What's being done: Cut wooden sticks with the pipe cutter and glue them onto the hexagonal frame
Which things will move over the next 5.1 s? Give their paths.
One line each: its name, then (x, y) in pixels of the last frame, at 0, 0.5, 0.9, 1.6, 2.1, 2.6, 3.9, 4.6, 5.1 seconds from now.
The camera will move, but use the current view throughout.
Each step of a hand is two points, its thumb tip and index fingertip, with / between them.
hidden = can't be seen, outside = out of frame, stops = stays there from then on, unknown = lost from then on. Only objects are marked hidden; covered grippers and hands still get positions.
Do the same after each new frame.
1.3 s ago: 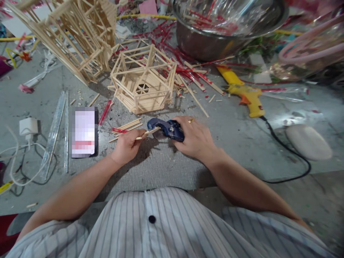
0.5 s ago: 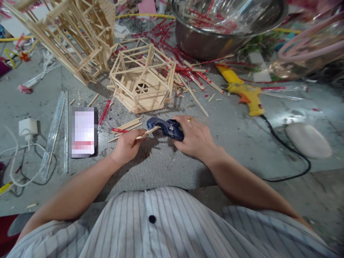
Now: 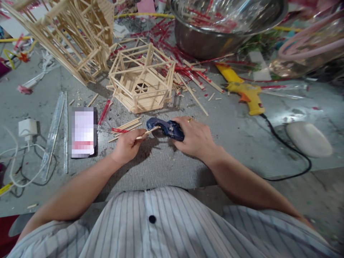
blue pipe cutter: (167, 129) (167, 129) (168, 126) (183, 103) (185, 99) (233, 81) (241, 71) (162, 137) (169, 128)
long wooden stick: (193, 95) (193, 95) (193, 95) (193, 95) (197, 101) (201, 106) (221, 66) (130, 143) (139, 138)
short wooden stick: (146, 133) (145, 134) (146, 132) (137, 123) (133, 123) hidden hidden hidden hidden
left hand: (142, 136)/(146, 140) (142, 136)/(147, 138) (144, 135)/(146, 142) (133, 128)/(131, 131) (128, 128)/(126, 121) (154, 139)/(153, 135) (157, 140)/(159, 137) (144, 126)/(145, 129) (122, 117)/(118, 122)
right hand: (174, 137)/(170, 122) (174, 137)/(171, 126) (173, 135)/(172, 126) (182, 119)/(184, 100) (184, 115)/(186, 98) (210, 93)/(210, 90) (220, 92)/(224, 84) (171, 139)/(157, 131) (176, 129)/(166, 121)

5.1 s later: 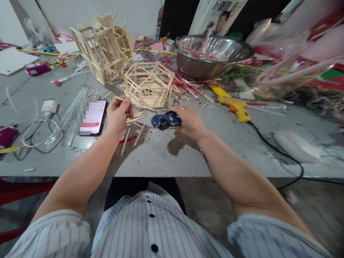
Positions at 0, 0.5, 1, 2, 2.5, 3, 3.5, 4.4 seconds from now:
blue pipe cutter: (167, 120) (210, 87) (217, 85) (213, 86) (214, 86) (204, 91) (158, 122) (156, 127)
long wooden stick: (141, 105) (167, 108) (167, 103) (162, 106) (166, 112) (133, 86) (134, 101) (141, 98)
short wooden stick: (140, 134) (140, 134) (140, 134) (137, 120) (145, 114) (134, 112) (142, 114) (145, 110)
left hand: (131, 96)/(126, 101) (142, 117)/(141, 119) (134, 131)/(125, 129) (137, 120)/(135, 121) (147, 115)/(144, 118) (140, 103)/(142, 108) (145, 103)/(148, 111) (152, 112)/(154, 113)
right hand: (173, 122)/(165, 113) (186, 101)/(191, 97) (190, 99)/(196, 95) (186, 101)/(192, 97) (186, 104)/(189, 99) (178, 105)/(184, 99) (149, 135)/(157, 113) (154, 133)/(154, 118)

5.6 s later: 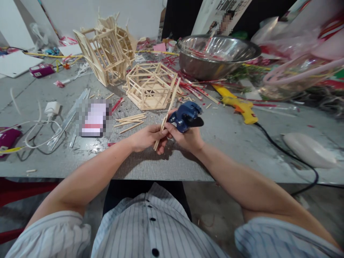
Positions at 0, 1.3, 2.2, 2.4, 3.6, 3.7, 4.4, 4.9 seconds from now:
blue pipe cutter: (186, 117) (182, 128) (188, 133) (190, 129) (185, 136) (183, 137) (185, 134) (182, 136)
long wooden stick: (169, 111) (175, 100) (175, 103) (174, 105) (177, 103) stops
short wooden stick: (160, 134) (162, 123) (165, 128) (166, 128) (166, 124) (165, 125) stops
left hand: (173, 130)/(168, 138) (167, 133)/(166, 133) (173, 138)/(171, 136) (169, 134)/(164, 139) (164, 133)/(157, 138) (164, 133)/(157, 138) (167, 137)/(162, 141) (164, 136)/(162, 141)
right hand: (165, 124)/(167, 118) (164, 132)/(166, 118) (167, 129)/(169, 121) stops

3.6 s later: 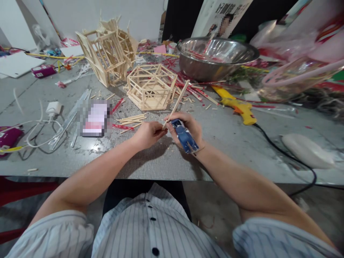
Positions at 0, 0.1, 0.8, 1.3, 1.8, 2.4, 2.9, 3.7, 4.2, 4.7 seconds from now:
blue pipe cutter: (184, 136) (183, 137) (185, 134) (182, 136) (184, 130) (173, 118) (167, 124) (165, 127) (165, 127) (171, 120)
long wooden stick: (177, 104) (177, 104) (177, 104) (178, 103) (170, 92) (142, 101) (142, 99) (142, 98) (141, 98) (149, 85)
short wooden stick: (166, 124) (165, 125) (166, 128) (166, 127) (162, 118) (151, 120) (149, 114) (149, 113) stops
left hand: (164, 133)/(157, 138) (164, 134)/(157, 138) (167, 137)/(162, 141) (164, 136)/(162, 141) (161, 127)/(161, 131) (155, 112)/(151, 115) (157, 116)/(154, 120) (158, 117)/(155, 122) (158, 116)/(156, 121) (152, 119)/(150, 123)
right hand: (166, 128)/(168, 121) (166, 129)/(168, 121) (168, 128)/(168, 122) (167, 129)/(167, 121) (169, 128)/(171, 115) (160, 130)/(168, 111) (163, 130)/(162, 116) (164, 132)/(161, 119) (166, 132)/(161, 119) (164, 126)/(165, 113)

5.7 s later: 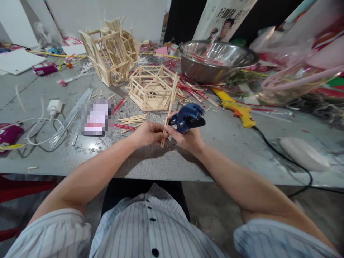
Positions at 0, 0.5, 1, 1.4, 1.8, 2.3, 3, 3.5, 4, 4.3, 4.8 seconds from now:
blue pipe cutter: (187, 118) (191, 120) (188, 123) (179, 134) (176, 130) (173, 134) (173, 131) (175, 108) (171, 111) (170, 112) (169, 113)
long wooden stick: (170, 108) (178, 101) (178, 100) (178, 101) (179, 100) (177, 101) (176, 100) (158, 82) (174, 92) (179, 97) (181, 100)
short wooden stick: (164, 135) (165, 129) (166, 127) (167, 123) (166, 121) (165, 120) (163, 119) (147, 107) (153, 109) (154, 111) (155, 112)
left hand: (172, 136)/(168, 140) (170, 130)/(170, 133) (171, 130)/(170, 134) (164, 133)/(164, 135) (162, 133)/(162, 134) (165, 130)/(160, 133) (160, 130)/(161, 130) (146, 114)/(148, 119) (147, 115)/(148, 114) (148, 117)/(151, 113) (147, 118)/(153, 111)
right hand: (165, 128)/(167, 120) (167, 125)/(171, 117) (167, 126)/(170, 118) (168, 129)/(168, 121) (171, 132)/(166, 120) (171, 132)/(165, 121) (170, 134)/(164, 121) (175, 121)/(176, 107) (172, 123)/(174, 109) (172, 124)/(172, 110) (172, 124)/(171, 113)

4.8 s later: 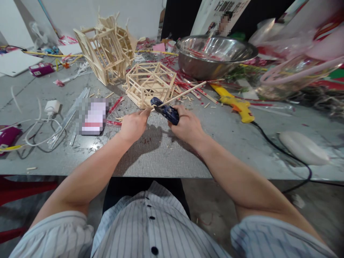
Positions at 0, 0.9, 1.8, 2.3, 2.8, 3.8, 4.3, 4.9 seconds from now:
blue pipe cutter: (166, 111) (166, 110) (167, 111) (168, 110) (170, 108) (169, 111) (169, 111) (180, 103)
long wooden stick: (177, 97) (177, 96) (176, 95) (177, 94) (180, 92) (182, 95) (185, 96) (163, 84)
short wooden stick: (152, 110) (152, 110) (153, 113) (153, 112) (153, 108) (153, 111) (154, 113) (146, 113)
left hand: (144, 116)/(150, 109) (144, 117)/(148, 110) (148, 118)/(150, 114) (151, 116)/(154, 113) (151, 114)/(153, 115) (159, 113)/(154, 122) (158, 115)/(154, 124) (154, 111)/(152, 115)
right hand: (170, 122)/(169, 111) (170, 122)/(171, 109) (172, 124)/(172, 115) (173, 121)/(172, 112) (172, 120)/(172, 111) (171, 121)/(167, 107) (169, 122)/(167, 106) (174, 113)/(183, 100)

